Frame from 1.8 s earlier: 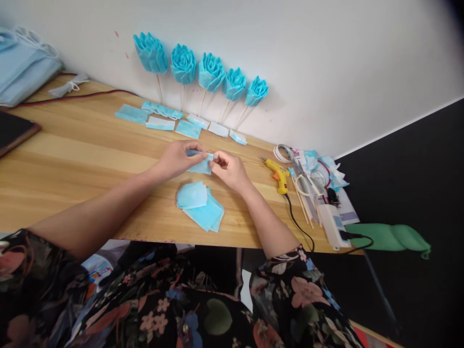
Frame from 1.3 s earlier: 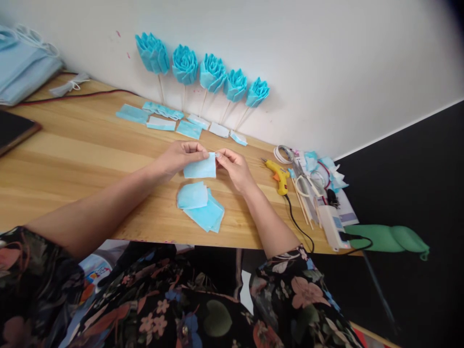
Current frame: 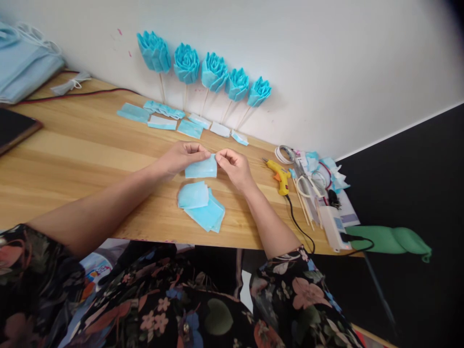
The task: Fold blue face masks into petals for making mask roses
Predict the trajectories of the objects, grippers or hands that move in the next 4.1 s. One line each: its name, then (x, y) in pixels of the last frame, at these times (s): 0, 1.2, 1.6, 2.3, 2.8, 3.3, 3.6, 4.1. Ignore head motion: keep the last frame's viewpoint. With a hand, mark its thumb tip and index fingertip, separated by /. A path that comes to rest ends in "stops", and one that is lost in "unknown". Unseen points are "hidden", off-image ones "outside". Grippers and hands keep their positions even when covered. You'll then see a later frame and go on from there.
light blue rectangular mask piece: (202, 168) (208, 162) (208, 162) (213, 156) (211, 142) (211, 138) stops
right hand: (216, 155)/(215, 162) (221, 150)/(221, 157) (229, 145)/(217, 151) (221, 151)/(218, 145) (218, 139)/(214, 135) (222, 130)/(217, 127) (227, 137)/(222, 138) (214, 161)/(220, 174)

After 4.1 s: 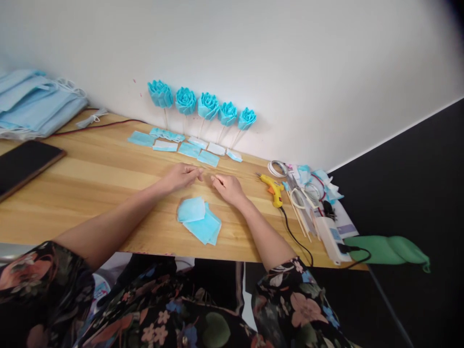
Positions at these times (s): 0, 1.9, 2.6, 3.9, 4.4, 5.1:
white and blue mask piece: (191, 210) (191, 210) (191, 210) (217, 180) (230, 167) (211, 180)
left hand: (204, 169)/(200, 181) (207, 168)/(200, 177) (203, 166)/(197, 177) (206, 183)/(213, 160) (207, 183)/(211, 183) (209, 175)/(210, 175)
right hand: (211, 178)/(217, 189) (210, 178)/(215, 189) (207, 221)/(194, 203) (220, 169)/(222, 174) (242, 159)/(241, 165) (219, 170)/(218, 175)

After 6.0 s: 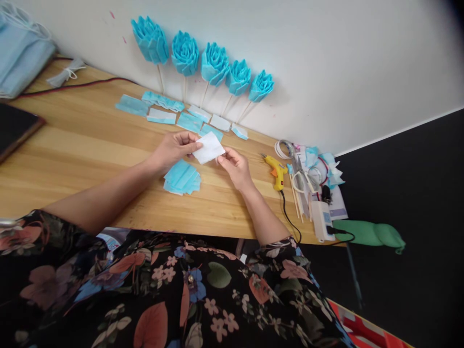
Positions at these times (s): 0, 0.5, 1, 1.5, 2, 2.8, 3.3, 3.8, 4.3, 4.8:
white and blue mask piece: (209, 148) (218, 148) (206, 151) (209, 161) (204, 168) (203, 167) (208, 168) (207, 168) (205, 165) (221, 154)
left hand: (204, 145)/(199, 146) (206, 142)/(203, 138) (206, 149)/(200, 154) (209, 152)/(206, 157) (209, 154)/(204, 159) (208, 154)/(202, 160) (213, 157)/(209, 158) (211, 157)/(207, 159) (208, 150)/(203, 153) (197, 138)/(194, 142)
right hand: (217, 156)/(214, 151) (221, 150)/(222, 152) (209, 164)/(209, 152) (216, 155)/(214, 157) (210, 160)/(209, 162) (212, 159)/(209, 159) (211, 158)/(212, 161) (211, 160)/(208, 160) (212, 160)/(209, 162) (228, 148)/(228, 150)

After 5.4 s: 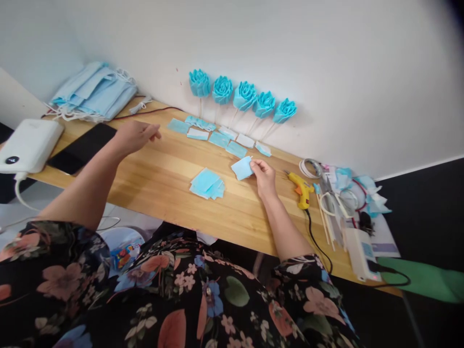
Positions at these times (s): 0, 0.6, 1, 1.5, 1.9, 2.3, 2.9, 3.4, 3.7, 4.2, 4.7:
white and blue mask piece: (242, 168) (242, 168) (242, 168) (243, 166) (243, 167) (240, 166) (238, 166) (237, 174) stops
left hand: (158, 128)/(160, 139) (146, 139)/(152, 140) (158, 229)/(152, 239) unknown
right hand: (251, 162)/(250, 163) (250, 162)/(250, 163) (251, 162)/(250, 164) (252, 160)/(250, 163) (253, 160)/(250, 162) (253, 160)/(249, 162) (251, 162)/(243, 162) (246, 164)/(244, 163) (243, 166)/(241, 165) (243, 168)/(238, 164) (252, 163)/(246, 161)

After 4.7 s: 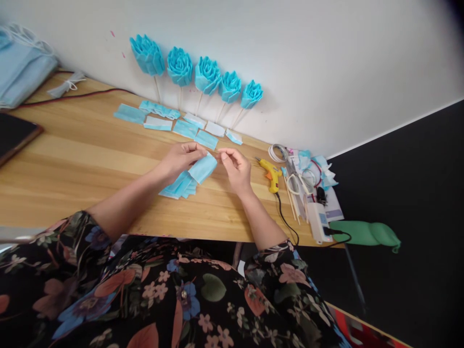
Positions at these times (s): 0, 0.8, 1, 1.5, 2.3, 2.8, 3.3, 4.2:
white and blue mask piece: (203, 168) (203, 171) (202, 170) (207, 163) (214, 161) (204, 159) (206, 160) (228, 154)
left hand: (210, 153)/(205, 158) (214, 161)/(207, 160) (214, 159)/(206, 159) (210, 150)/(209, 153) (208, 149)/(206, 152) (211, 148)/(212, 150) (211, 159)/(212, 140) (199, 149)/(197, 128)
right hand: (222, 154)/(216, 152) (214, 158)/(210, 152) (213, 159)/(210, 151) (215, 157)/(212, 148) (221, 151)/(221, 154) (222, 154)/(211, 149) (217, 154)/(214, 151) (237, 150)/(233, 152)

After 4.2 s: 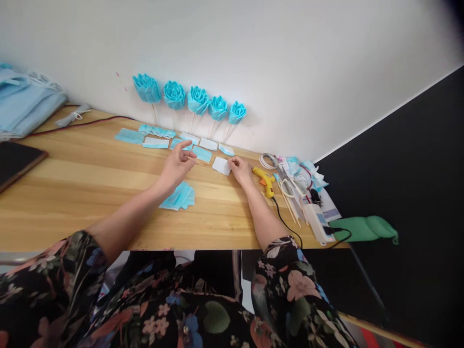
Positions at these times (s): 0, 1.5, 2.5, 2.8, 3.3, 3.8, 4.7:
white and blue mask piece: (222, 165) (220, 159) stops
blue mask piece with white backing: (178, 196) (178, 196) (178, 196) (178, 196) (178, 196) (178, 196) (184, 175)
left hand: (195, 161)/(192, 143) (190, 159)/(190, 147) (188, 158)/(189, 147) (187, 156)/(188, 146) (186, 157)/(188, 147) (187, 157)/(188, 147) (192, 142)/(202, 151)
right hand: (230, 161)/(227, 163) (229, 161)/(225, 161) (215, 158)/(214, 155) (205, 159)/(201, 153) (222, 157)/(218, 152) (221, 157)/(219, 154) (195, 168)/(194, 174)

